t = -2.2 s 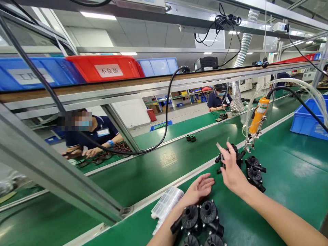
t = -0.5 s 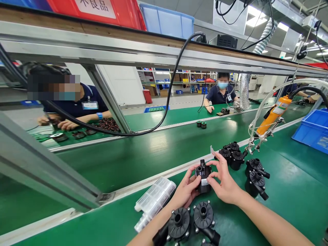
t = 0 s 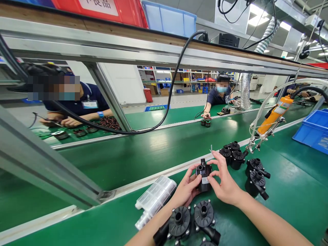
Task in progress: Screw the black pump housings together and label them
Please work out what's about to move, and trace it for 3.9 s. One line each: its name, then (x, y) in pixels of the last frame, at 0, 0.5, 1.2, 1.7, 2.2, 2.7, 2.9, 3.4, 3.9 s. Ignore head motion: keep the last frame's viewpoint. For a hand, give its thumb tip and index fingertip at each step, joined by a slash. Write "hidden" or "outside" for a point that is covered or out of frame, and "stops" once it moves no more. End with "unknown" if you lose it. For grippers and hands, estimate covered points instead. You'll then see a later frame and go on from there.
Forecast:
black pump housing: (204, 176) (204, 178) (195, 196) stops
black pump housing: (225, 155) (225, 155) (226, 155) (206, 169) (203, 170) (203, 171) (203, 170) (206, 170) (234, 205)
black pump housing: (237, 159) (237, 159) (237, 159) (237, 159) (237, 159) (237, 159) (237, 159) (237, 159) (237, 150)
left hand: (203, 176)/(201, 165) (202, 177)/(200, 166) (197, 173)/(200, 173) (201, 176)/(201, 162) (200, 171)/(199, 162) (199, 171)/(198, 162) (200, 171)/(198, 162) (201, 172)/(198, 159) (200, 174)/(211, 180)
right hand: (211, 178)/(213, 156) (205, 179)/(214, 153) (222, 157)/(221, 142) (201, 173)/(212, 150) (207, 168)/(212, 154) (207, 170)/(212, 154) (207, 170)/(212, 154) (203, 177)/(212, 154) (233, 157)/(230, 139)

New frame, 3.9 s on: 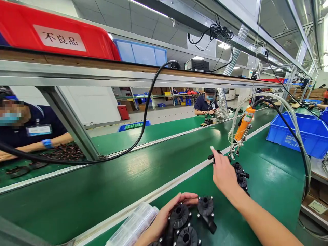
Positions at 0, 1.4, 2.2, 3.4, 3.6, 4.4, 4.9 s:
black pump housing: (219, 160) (183, 189) (184, 190) (196, 209) stops
curled sheet of labels: (133, 227) (133, 227) (133, 227) (133, 227) (135, 225) (143, 219) (139, 226)
left hand: (184, 193)/(196, 197) (181, 189)/(184, 181) (182, 189)/(184, 181) unknown
right hand: (217, 168)/(212, 151) (188, 186)/(190, 195) (188, 192)/(190, 198) (194, 188)/(194, 184) unknown

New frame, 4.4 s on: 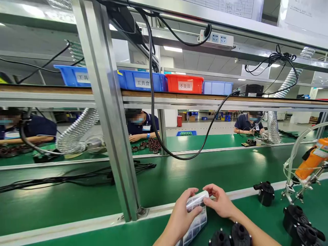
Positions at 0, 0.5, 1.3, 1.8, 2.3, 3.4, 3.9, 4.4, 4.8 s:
black pump housing: (265, 193) (265, 193) (265, 193) (265, 193) (265, 193) (257, 184) (215, 204) (203, 191) (201, 187)
curled sheet of labels: (195, 215) (193, 219) (197, 215) (199, 213) (204, 213) (178, 221) stops
left hand: (200, 207)/(199, 192) (200, 197)/(198, 200) (200, 194)/(198, 198) (202, 193)/(199, 191) (202, 194)/(200, 200) (222, 206)/(221, 202) (212, 198)/(217, 198) (198, 183)/(210, 186) (196, 179)/(205, 179)
right hand: (203, 201)/(204, 191) (205, 196)/(205, 198) (207, 194)/(206, 193) (208, 194)/(207, 176) (208, 193)/(211, 166) (255, 178)/(259, 153) (217, 181)/(229, 155) (220, 175)/(231, 157) (221, 177)/(233, 155)

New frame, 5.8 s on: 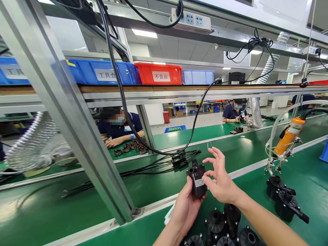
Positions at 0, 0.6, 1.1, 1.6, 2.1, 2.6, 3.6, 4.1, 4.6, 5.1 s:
black pump housing: (198, 180) (198, 179) (208, 189) (217, 199) stops
black pump housing: (275, 187) (275, 187) (275, 187) (275, 187) (275, 187) (275, 187) (275, 187) (275, 187) (274, 183) (211, 195)
black pump housing: (287, 204) (287, 204) (287, 204) (259, 189) (198, 184) (197, 185) (199, 187) (234, 191) (232, 188) hidden
right hand: (204, 177)/(211, 150) (198, 184)/(211, 149) (267, 185)/(259, 166) (254, 175)/(260, 150) (212, 168)/(216, 152) (201, 185)/(206, 164) (201, 195)/(208, 155) (241, 197)/(235, 166) (271, 175)/(264, 164) (211, 167)/(217, 154)

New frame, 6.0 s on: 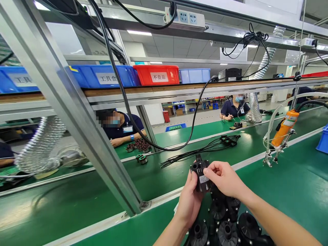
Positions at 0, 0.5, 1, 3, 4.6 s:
black pump housing: (233, 202) (233, 202) (233, 202) (233, 202) (235, 145)
black pump housing: (217, 189) (217, 189) (217, 189) (211, 174) (208, 155)
black pump housing: (201, 175) (200, 175) (188, 167) (220, 151) (220, 151)
black pump housing: hidden hidden (231, 183) (223, 150) (231, 147)
left hand: (195, 170)/(200, 165) (193, 171)/(203, 168) (190, 169)/(181, 159) (205, 170)/(207, 173) unknown
right hand: (203, 170)/(207, 178) (203, 177)/(208, 161) (229, 184)/(225, 175) (216, 157)/(223, 146) (234, 146)/(235, 142)

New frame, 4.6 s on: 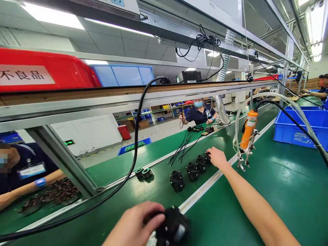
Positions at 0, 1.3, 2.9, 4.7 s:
black pump housing: hidden (188, 204) (189, 176) (189, 176)
right hand: (208, 158)/(209, 153) (189, 196)/(188, 200) outside (190, 238)/(190, 229)

